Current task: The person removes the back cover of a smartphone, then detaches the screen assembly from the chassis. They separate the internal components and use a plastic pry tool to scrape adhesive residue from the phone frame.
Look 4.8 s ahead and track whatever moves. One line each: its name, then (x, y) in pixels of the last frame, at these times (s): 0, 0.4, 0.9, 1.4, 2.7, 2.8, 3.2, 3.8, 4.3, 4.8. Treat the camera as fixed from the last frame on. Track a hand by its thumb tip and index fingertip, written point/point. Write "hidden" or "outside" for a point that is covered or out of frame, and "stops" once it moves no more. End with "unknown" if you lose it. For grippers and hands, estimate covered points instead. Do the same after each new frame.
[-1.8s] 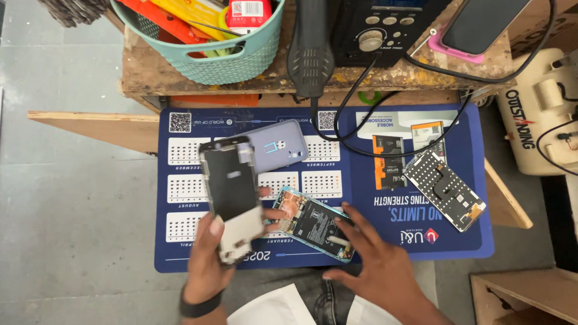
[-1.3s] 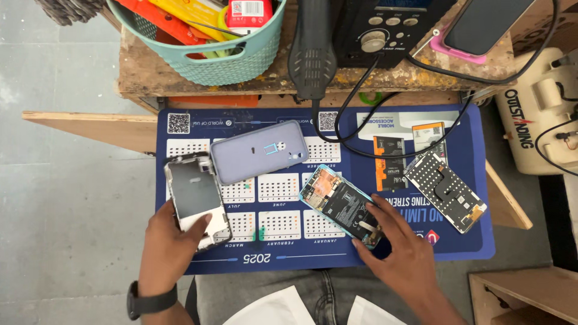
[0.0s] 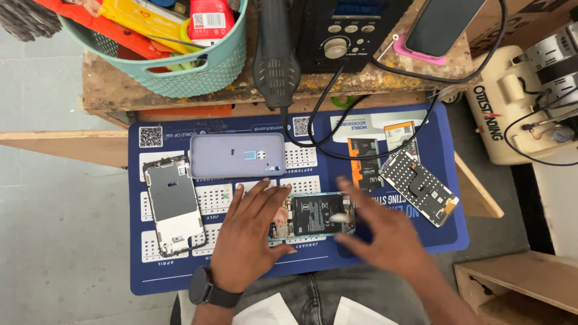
black and silver phone frame: (174, 204) (174, 204) (174, 204) (174, 204) (174, 204) (174, 204) (174, 204) (169, 199) (168, 200) (248, 231)
teal phone body with exposed battery: (309, 216) (291, 208) (263, 198) (267, 200) (277, 203) (273, 200) (250, 199) stops
screen panel with dotted back: (419, 188) (412, 188) (404, 212) (384, 214) (399, 198) (400, 196) (400, 193) (409, 193) (416, 185) (429, 180)
thin pry tool: hidden hidden hidden (412, 207) (437, 198) (437, 196) (475, 194) (405, 220) (417, 201) (379, 241)
left hand: (292, 250)/(286, 186) (270, 236)/(260, 189) (246, 228)/(236, 189) (249, 229)/(241, 190) (261, 230)/(252, 192) (257, 227)/(248, 191) (188, 222)/(157, 203) (187, 228)/(137, 216) (179, 224)/(137, 217) (273, 255)/(258, 237)
right hand: (347, 231)/(353, 182) (409, 214)/(438, 182) (399, 227)/(424, 200) (400, 219)/(400, 204) (417, 207)/(421, 193) (419, 204)/(422, 191) (453, 194)/(455, 187) (398, 226)/(403, 204) (405, 212)/(423, 182) (367, 252)/(360, 232)

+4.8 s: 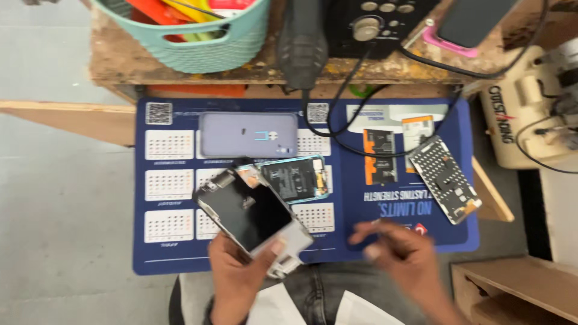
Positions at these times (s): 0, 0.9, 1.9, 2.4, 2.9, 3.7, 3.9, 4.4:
black and silver phone frame: (254, 217) (299, 207) (303, 212) (301, 213) (355, 176) (324, 225) (326, 225) (335, 223)
thin pry tool: (384, 237) (434, 237) (364, 282) (364, 283) (364, 284) (454, 223) (415, 208) (401, 226)
left hand: (276, 243)/(262, 223) (259, 207)/(330, 178) (258, 212)/(331, 182) (263, 231)/(333, 184) (319, 216)/(369, 146) (323, 251)/(282, 192) (326, 248)/(307, 208) (358, 252)/(345, 213)
right hand: (371, 247)/(366, 226) (439, 234)/(422, 239) (351, 285)/(349, 281) (407, 294)/(385, 295) (376, 253)/(369, 237) (448, 220)/(442, 213) (431, 228)/(425, 213) (406, 236)/(408, 222)

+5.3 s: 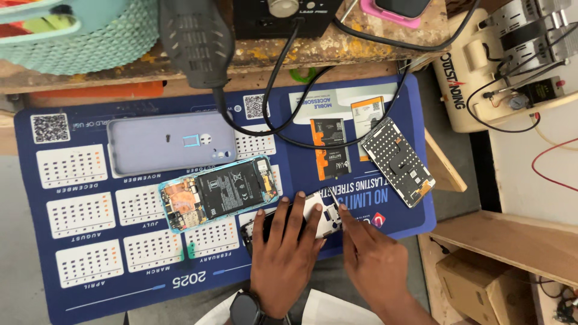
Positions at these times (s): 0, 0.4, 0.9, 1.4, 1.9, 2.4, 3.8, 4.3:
black and silver phone frame: (294, 223) (295, 222) (295, 223) (296, 222) (297, 222) (296, 221) (309, 214) (308, 214)
thin pry tool: (337, 204) (336, 200) (341, 201) (351, 191) hidden hidden (395, 202) (386, 199)
left hand: (322, 240)/(316, 206) (324, 240)/(319, 206) (324, 239)/(319, 205) (326, 240)/(320, 206) (325, 238)/(321, 204) (323, 239)/(318, 207) (335, 285)/(318, 228) (337, 284)/(316, 223)
right hand: (349, 232)/(343, 210) (350, 228)/(344, 206) (362, 211)/(345, 193) (366, 204)/(344, 188) (349, 209)/(327, 194) (330, 214)/(314, 199) (361, 186)/(361, 184) (352, 188)/(354, 185)

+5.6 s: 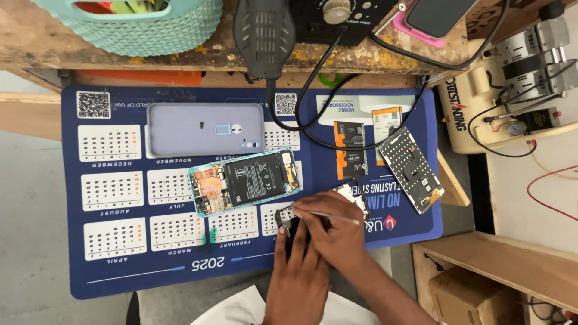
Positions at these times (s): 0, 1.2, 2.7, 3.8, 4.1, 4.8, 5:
black and silver phone frame: (321, 212) (327, 210) (325, 213) (333, 210) stops
thin pry tool: (327, 216) (335, 207) (377, 223) (324, 250) (325, 249) (328, 253) (348, 235)
left hand: (329, 282)/(323, 232) (323, 276)/(322, 236) (305, 261)/(289, 220) (308, 253)/(288, 209) (309, 252)/(287, 209) (308, 251)/(288, 209) (311, 254)/(297, 203)
right hand: (308, 207)/(308, 207) (300, 209)/(302, 204) (338, 206)/(337, 197) (312, 234)/(317, 231) (316, 230)/(321, 229) (319, 229)/(323, 228) (330, 219)/(334, 218)

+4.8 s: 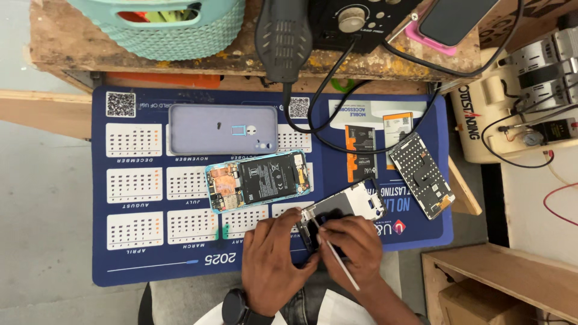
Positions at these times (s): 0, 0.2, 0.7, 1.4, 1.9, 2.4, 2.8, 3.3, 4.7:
black and silver phone frame: (341, 211) (341, 212) (340, 212) (339, 213) (337, 213) (336, 215) (334, 218) (332, 219) (337, 220)
thin pry tool: (336, 255) (356, 239) (343, 246) (333, 249) (370, 240) (395, 225) (334, 199) (331, 196) (426, 210)
left hand: (316, 253)/(297, 210) (319, 255)/(307, 204) (317, 254)/(311, 201) (314, 253)/(308, 202) (316, 253)/(310, 201) (314, 250)/(320, 195) (316, 252)/(314, 201) (317, 252)/(316, 203) (315, 258)/(297, 206)
right hand: (328, 232)/(332, 230) (338, 222)/(342, 221) (340, 224)/(343, 222) (334, 226)/(338, 224) (350, 219)/(351, 213) (369, 207)/(369, 201) (336, 205)/(335, 195) (337, 199)/(341, 194) (401, 196)/(404, 199)

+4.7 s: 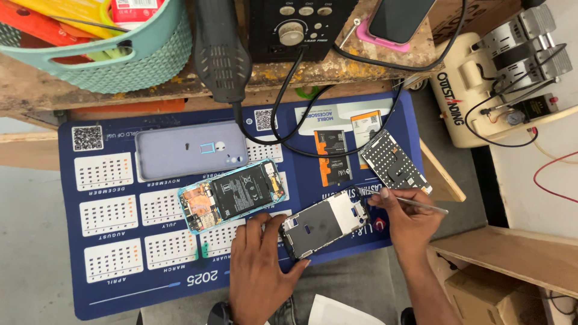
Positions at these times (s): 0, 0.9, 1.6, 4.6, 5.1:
thin pry tool: (411, 202) (374, 208) (357, 220) hidden hidden
left hand: (306, 263)/(282, 214) (306, 264)/(284, 217) (306, 262)/(285, 216) outside outside
right hand: (386, 191)/(388, 194) (359, 197)/(361, 195) (342, 201)/(341, 202) unknown

